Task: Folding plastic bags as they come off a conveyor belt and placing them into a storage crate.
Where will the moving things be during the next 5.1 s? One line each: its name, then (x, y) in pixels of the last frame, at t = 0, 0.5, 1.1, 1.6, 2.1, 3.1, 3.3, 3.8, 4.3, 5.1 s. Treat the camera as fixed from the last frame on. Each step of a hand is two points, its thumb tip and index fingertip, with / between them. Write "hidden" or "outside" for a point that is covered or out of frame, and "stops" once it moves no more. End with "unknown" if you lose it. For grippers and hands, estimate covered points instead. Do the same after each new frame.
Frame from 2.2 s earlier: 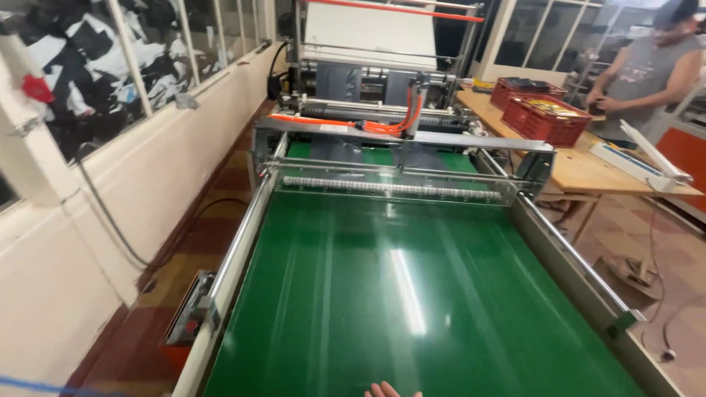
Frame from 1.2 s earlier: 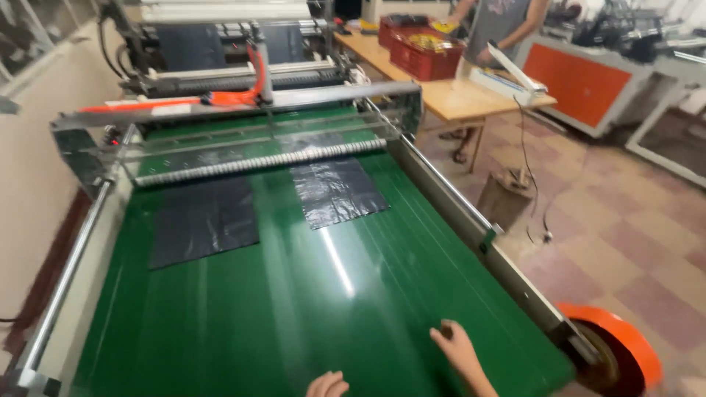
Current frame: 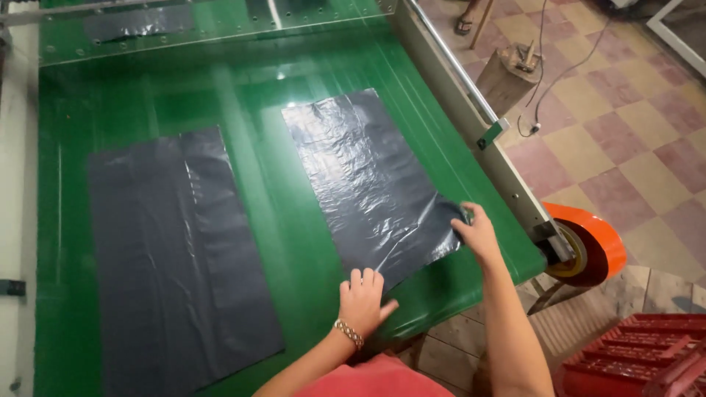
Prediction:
black plastic bag: (370, 185) (363, 236) (358, 225) (355, 226) (356, 246) (362, 246) (373, 253) (390, 247) stops
black plastic bag: (179, 265) (179, 265) (179, 265) (179, 265) (179, 265) (179, 265) (179, 265) (179, 265) (155, 276) (134, 289)
left hand: (396, 304)/(374, 283) (327, 279)/(324, 275) (298, 187)/(288, 183) (321, 205)/(326, 209) (276, 231)/(306, 230) (332, 287)/(324, 290) (357, 299)/(347, 302) (363, 236)/(355, 239) (279, 377)/(247, 334) (192, 373)/(182, 359)
right hand: (454, 222)/(461, 206) (459, 252)/(444, 233) (378, 171)/(386, 157) (370, 176)/(371, 162) (412, 247)/(405, 241) (358, 279)/(345, 249) (358, 300)/(349, 292) (410, 264)/(406, 263) (293, 322)/(283, 312) (241, 336)/(232, 343)

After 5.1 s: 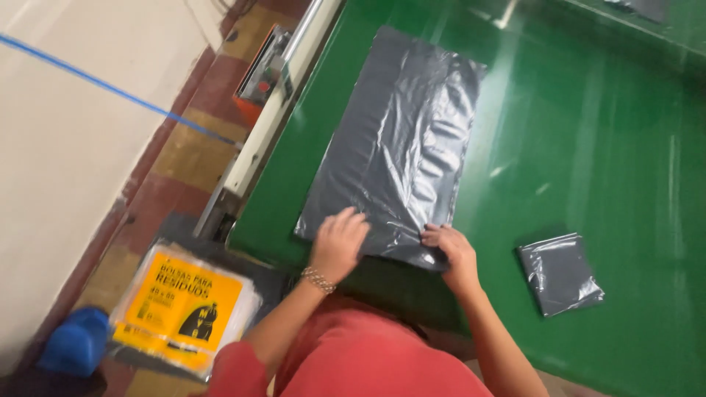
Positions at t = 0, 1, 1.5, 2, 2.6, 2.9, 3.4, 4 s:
black plastic bag: (395, 152) (413, 180) (418, 171) (409, 190) (402, 192) (406, 193) (417, 215) (430, 215)
left hand: (365, 241)/(366, 226) (393, 107)/(385, 104) (395, 117)/(405, 139) (359, 133)/(363, 149) (356, 161)/(355, 141) (359, 208)/(369, 191) (418, 211)/(411, 224) (426, 194)/(424, 182)
right hand: (427, 246)/(420, 245) (484, 144)/(498, 128) (472, 141)/(480, 124) (459, 227)/(461, 216) (434, 216)/(429, 211) (436, 223)/(431, 220) (409, 252)/(402, 241) (440, 229)/(437, 227)

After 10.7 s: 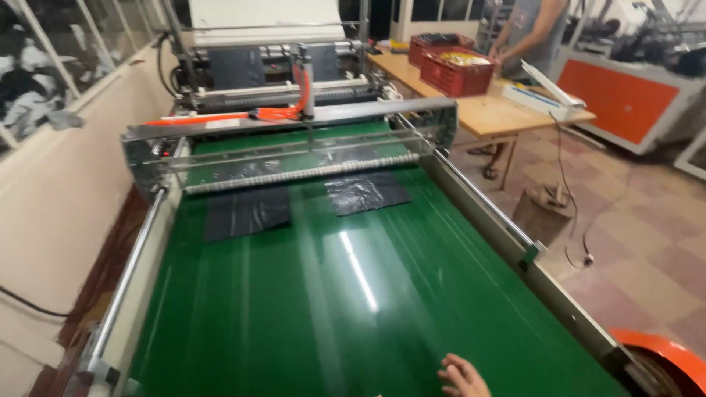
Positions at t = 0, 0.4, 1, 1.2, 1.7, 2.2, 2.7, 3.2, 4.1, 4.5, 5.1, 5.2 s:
black plastic bag: (362, 185) (362, 185) (419, 312) (421, 315) (427, 333) (397, 349) (394, 341) (397, 343) (408, 364) (410, 357) (435, 372) (437, 374)
right hand: (450, 364)/(448, 354) (488, 357)/(499, 346) (496, 361)/(513, 367) (507, 377)/(522, 369) (528, 379)/(520, 384) (438, 287)/(430, 301) (414, 295)/(420, 276) (431, 310)/(428, 305) (398, 366)/(404, 334) (410, 396)/(396, 354) (452, 390)/(447, 386) (455, 392)/(449, 386)

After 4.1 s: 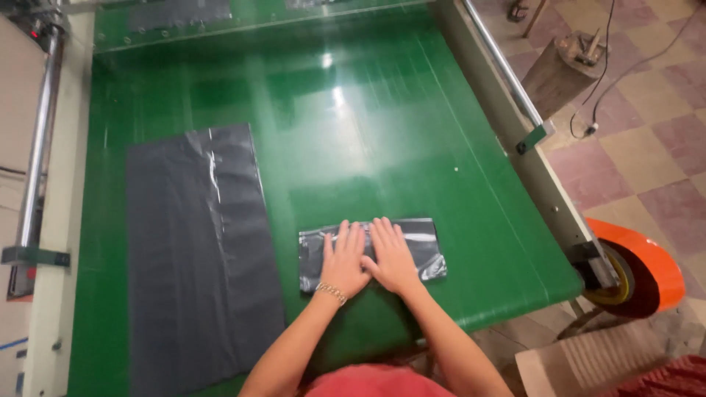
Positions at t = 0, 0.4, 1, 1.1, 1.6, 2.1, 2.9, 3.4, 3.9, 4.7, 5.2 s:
black plastic bag: (372, 254) (373, 251) (400, 258) (401, 259) (406, 254) stops
black plastic bag: (203, 259) (203, 259) (203, 259) (203, 259) (167, 267) (155, 272) (191, 258) (225, 228) (218, 222) (200, 257) (206, 263)
left hand: (370, 268)/(362, 232) (335, 280)/(327, 291) (373, 249)/(356, 254) (374, 250)/(363, 251) (279, 374)/(254, 331) (257, 340)/(252, 328) (148, 261)/(140, 254) (174, 191)/(169, 191) (157, 202)/(190, 207) (181, 299)/(176, 287) (174, 293)/(175, 293)
right hand: (361, 256)/(370, 225) (368, 286)/(357, 249) (415, 273)/(410, 269) (416, 276)/(411, 269) (302, 333)/(306, 334) (270, 331)/(243, 308) (282, 252)/(281, 237) (268, 174)/(276, 150) (256, 173)/(252, 155) (268, 256)/(259, 255) (275, 265)/(266, 262)

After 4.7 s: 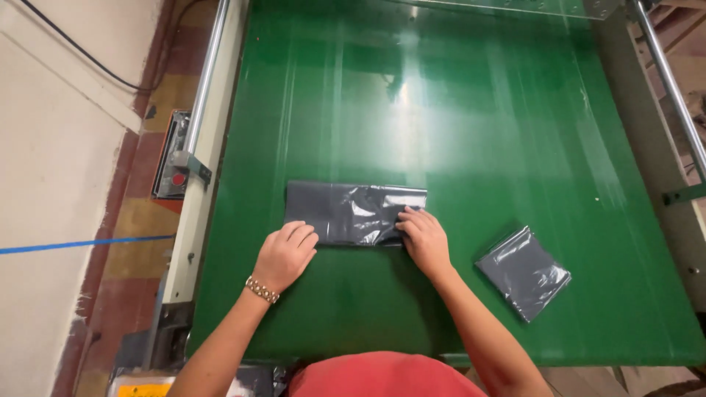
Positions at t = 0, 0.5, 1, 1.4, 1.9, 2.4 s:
black plastic bag: (524, 273) (524, 273) (524, 273) (524, 273) (524, 273) (503, 277)
black plastic bag: (355, 214) (354, 215) (370, 241) (379, 237) (486, 253) (506, 255)
left hand: (315, 248)/(315, 235) (312, 240)/(310, 241) (357, 234)/(364, 258) (375, 226)/(358, 216) (493, 237)/(490, 223) (518, 246)/(506, 228)
right hand: (404, 232)/(398, 228) (407, 242)/(402, 237) (374, 289)/(371, 285) (397, 256)/(394, 255) (531, 280)/(561, 261) (553, 289)/(586, 274)

